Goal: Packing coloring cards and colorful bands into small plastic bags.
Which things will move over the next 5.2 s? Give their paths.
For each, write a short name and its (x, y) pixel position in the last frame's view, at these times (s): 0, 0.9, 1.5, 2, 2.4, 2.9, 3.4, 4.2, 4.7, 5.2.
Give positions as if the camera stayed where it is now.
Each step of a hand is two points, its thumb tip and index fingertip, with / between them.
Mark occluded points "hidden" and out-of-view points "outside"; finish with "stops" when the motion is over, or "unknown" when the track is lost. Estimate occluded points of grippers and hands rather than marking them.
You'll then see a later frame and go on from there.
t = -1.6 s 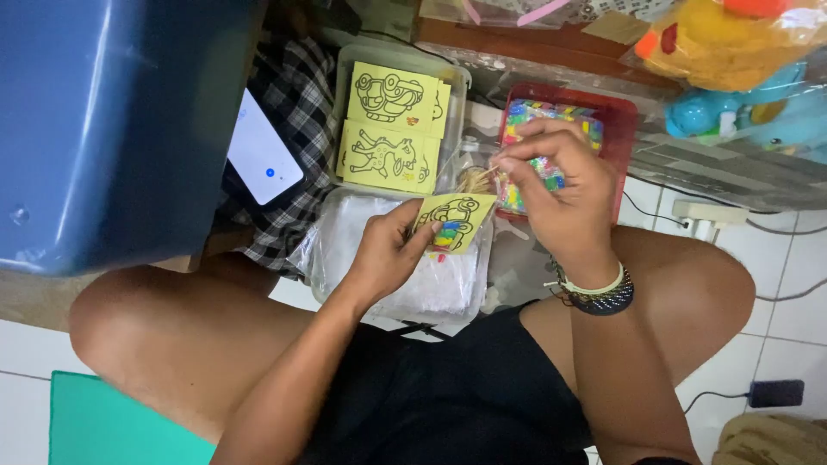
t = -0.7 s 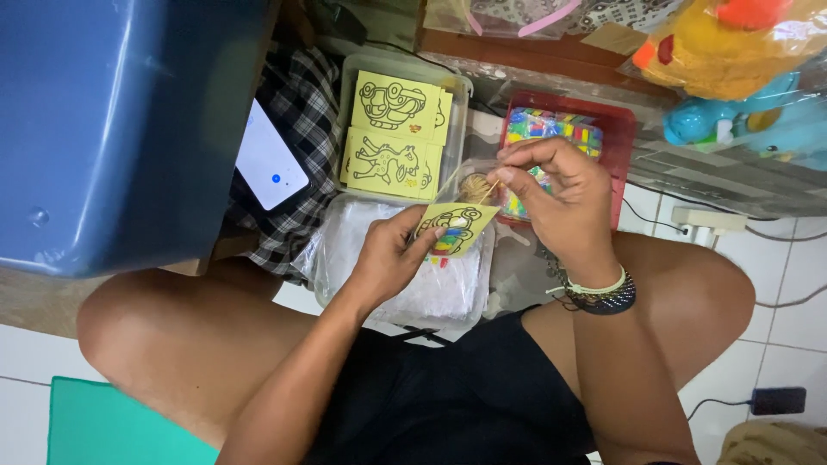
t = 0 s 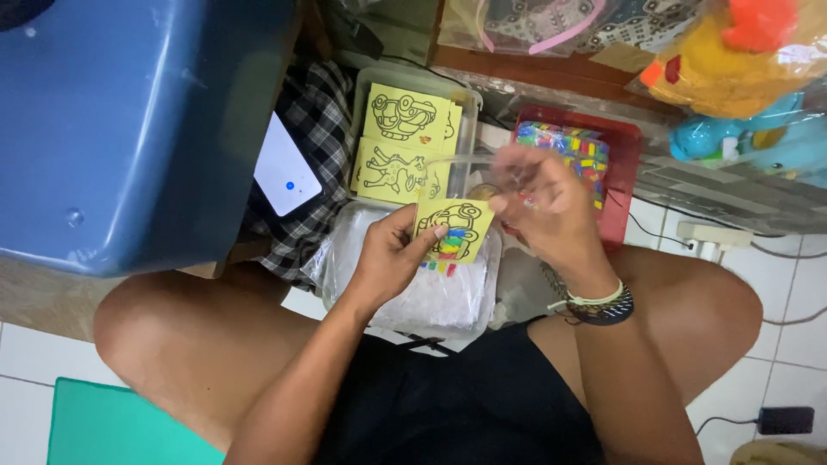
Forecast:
clear bag with yellow car card and colorful bands: (454, 229) (457, 237) (456, 246) (455, 235) (457, 234) (445, 226) (443, 233) (463, 223) (478, 198) (628, 261)
left hand: (443, 232)/(445, 227) (429, 228)/(421, 187) (445, 237)/(448, 216) (440, 234)/(447, 204) (445, 231)/(419, 180) (426, 219)/(433, 191) (424, 221)/(427, 205) (437, 225)/(432, 223) (399, 270)/(408, 232) (433, 280)/(444, 259)
right hand: (484, 203)/(500, 156) (480, 202)/(470, 210) (482, 199)/(474, 208) (482, 201)/(468, 205) (487, 194)/(477, 200) (479, 207)/(494, 159) (470, 219)/(469, 207) (480, 203)/(485, 198) (533, 202)/(539, 193) (733, 265)/(728, 263)

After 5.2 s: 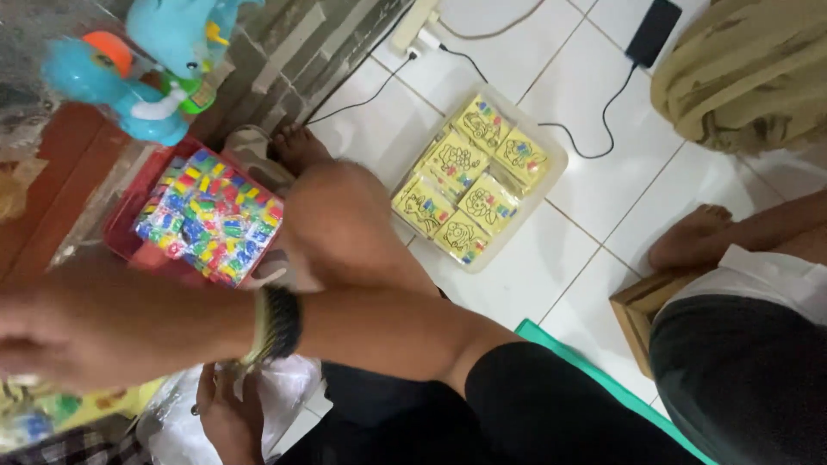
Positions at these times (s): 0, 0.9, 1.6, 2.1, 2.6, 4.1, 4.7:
clear bag with yellow car card and colorful bands: (58, 407) (461, 175) (371, 165) hidden hidden hidden hidden
small packet of colorful bands: hidden hidden hidden outside outside outside (143, 394)
left hand: (251, 377)/(231, 362) (234, 382)/(227, 365) (196, 416)/(188, 401) (167, 442)/(164, 432) (133, 464)/(136, 452) (196, 423)/(189, 421) (178, 429)/(158, 426)
right hand: (12, 364)/(22, 355) (472, 165)/(476, 164) (405, 156)/(393, 152) outside (194, 422)/(170, 414) (167, 429)/(163, 430) (188, 325)/(168, 322)

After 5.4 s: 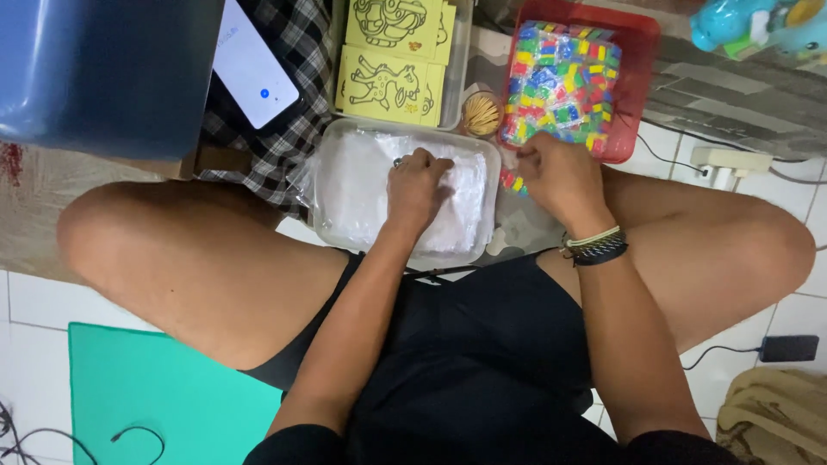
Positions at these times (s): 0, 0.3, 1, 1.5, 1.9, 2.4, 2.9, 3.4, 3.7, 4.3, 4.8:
small clear plastic bag: hidden hidden (441, 154) (492, 122) (505, 109) (514, 116) (451, 172) (469, 169) (440, 174) (458, 163) (503, 131)
left hand: (446, 187)/(448, 166) (441, 176)/(446, 167) (424, 144)/(426, 130) (464, 217)/(440, 159) (415, 139)/(400, 115) (446, 155)/(439, 143) (443, 163)/(441, 147) (453, 176)/(449, 151) (457, 173)/(461, 159) (445, 168)/(444, 166) (457, 179)/(455, 175)
right hand: (522, 166)/(525, 155) (493, 163)/(490, 153) (453, 167)/(446, 137) (513, 113)/(507, 108) (539, 104)/(531, 102) (533, 103)/(533, 106) (457, 173)/(459, 160) (480, 141)/(483, 138) (463, 162)/(474, 164) (458, 164)/(461, 155) (470, 154)/(474, 142)

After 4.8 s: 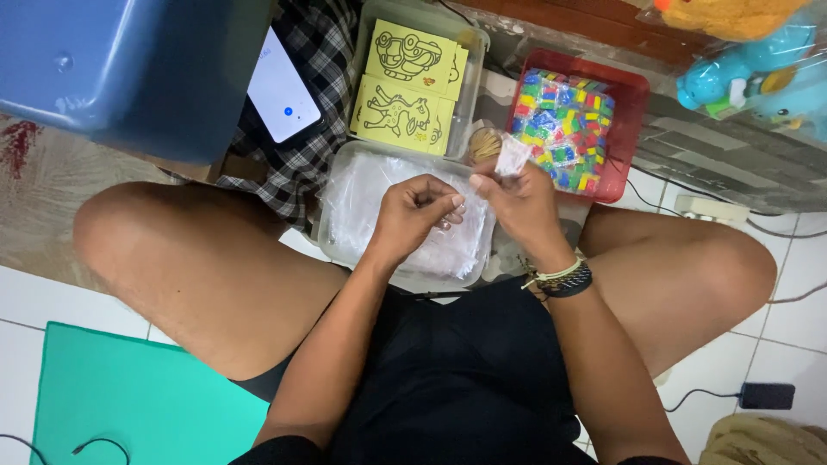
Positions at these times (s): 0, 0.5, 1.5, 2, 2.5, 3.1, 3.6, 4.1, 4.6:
small clear plastic bag: (504, 161) (523, 156) (474, 173) (463, 186) (451, 205) (411, 134) (433, 159) stops
left hand: (458, 202)/(456, 198) (458, 208)/(456, 204) (443, 187)/(432, 154) (456, 202)/(453, 189) (459, 219)/(452, 205) (396, 156)/(395, 148) (423, 175)/(420, 165) stops
right hand: (472, 179)/(476, 169) (491, 156)/(495, 174) (504, 156)/(501, 158) (455, 188)/(470, 160) (458, 199)/(457, 195) (474, 176)/(472, 171) (459, 187)/(458, 166) (472, 173)/(473, 159) (477, 167)/(472, 166)

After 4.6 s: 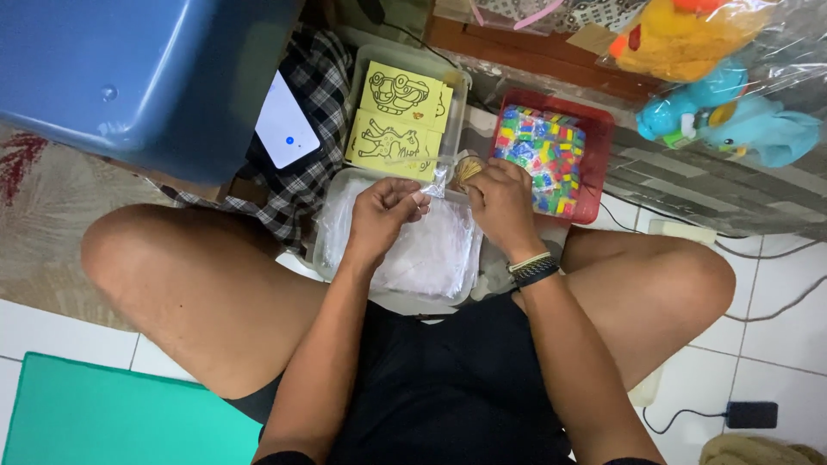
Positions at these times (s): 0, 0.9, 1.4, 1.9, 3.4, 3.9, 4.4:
small clear plastic bag: (433, 178) (436, 191) (461, 221) (467, 223) (452, 232) (459, 220) (464, 222)
wooden toothpick: hidden (492, 166) (487, 187) (467, 205) hidden hidden hidden
left hand: (420, 196)/(417, 186) (426, 207)/(425, 194) (451, 230)/(455, 216) (459, 236)/(461, 224) (449, 221)/(459, 227) (459, 221)/(458, 213) (457, 216)/(456, 206)
right hand: (470, 189)/(466, 188) (500, 158)/(494, 156) (510, 183)/(515, 178) (469, 198)/(473, 191) (444, 210)/(451, 210) (455, 203)/(458, 191) (459, 199)/(464, 193)

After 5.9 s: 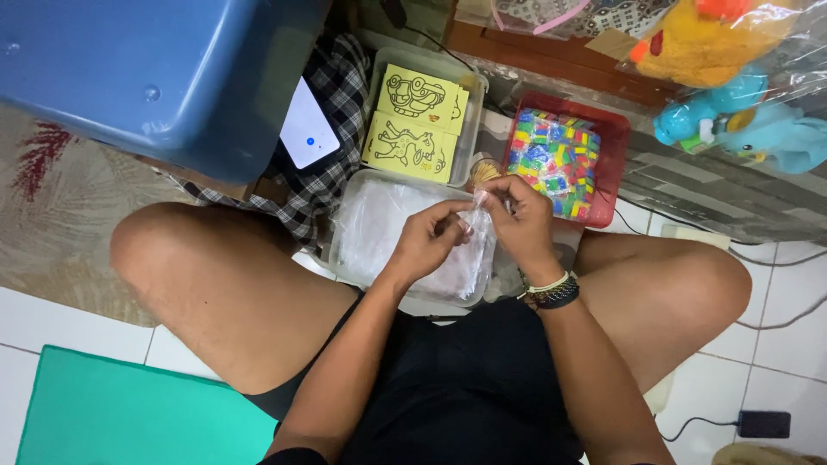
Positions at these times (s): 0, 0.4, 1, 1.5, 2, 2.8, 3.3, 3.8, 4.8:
small clear plastic bag: (476, 222) (472, 220) (464, 184) (455, 202) (358, 138) (363, 137) (378, 146) (386, 151) (466, 197)
wooden toothpick: (476, 196) (476, 193) (464, 192) (443, 215) (358, 163) (351, 159) (362, 167) (375, 159) (450, 196)
yellow car coloring card: (417, 97) (417, 97) (417, 97) (417, 97) (417, 97) (398, 88) (390, 105) (487, 102) (539, 126)
left hand: (463, 225)/(473, 208) (455, 224)/(466, 204) (446, 206)/(444, 194) (472, 221)/(461, 190) (378, 160)/(372, 151) (366, 156)/(365, 148) (377, 161)/(379, 152) (387, 165)/(388, 156) (469, 206)/(472, 194)
right hand: (480, 197)/(483, 191) (481, 193)/(482, 193) (472, 199)/(479, 186) (470, 204)/(477, 201) (451, 148)/(443, 141) (410, 115)/(412, 91) (398, 125)/(411, 123) (514, 122)/(515, 89) (563, 141)/(600, 109)

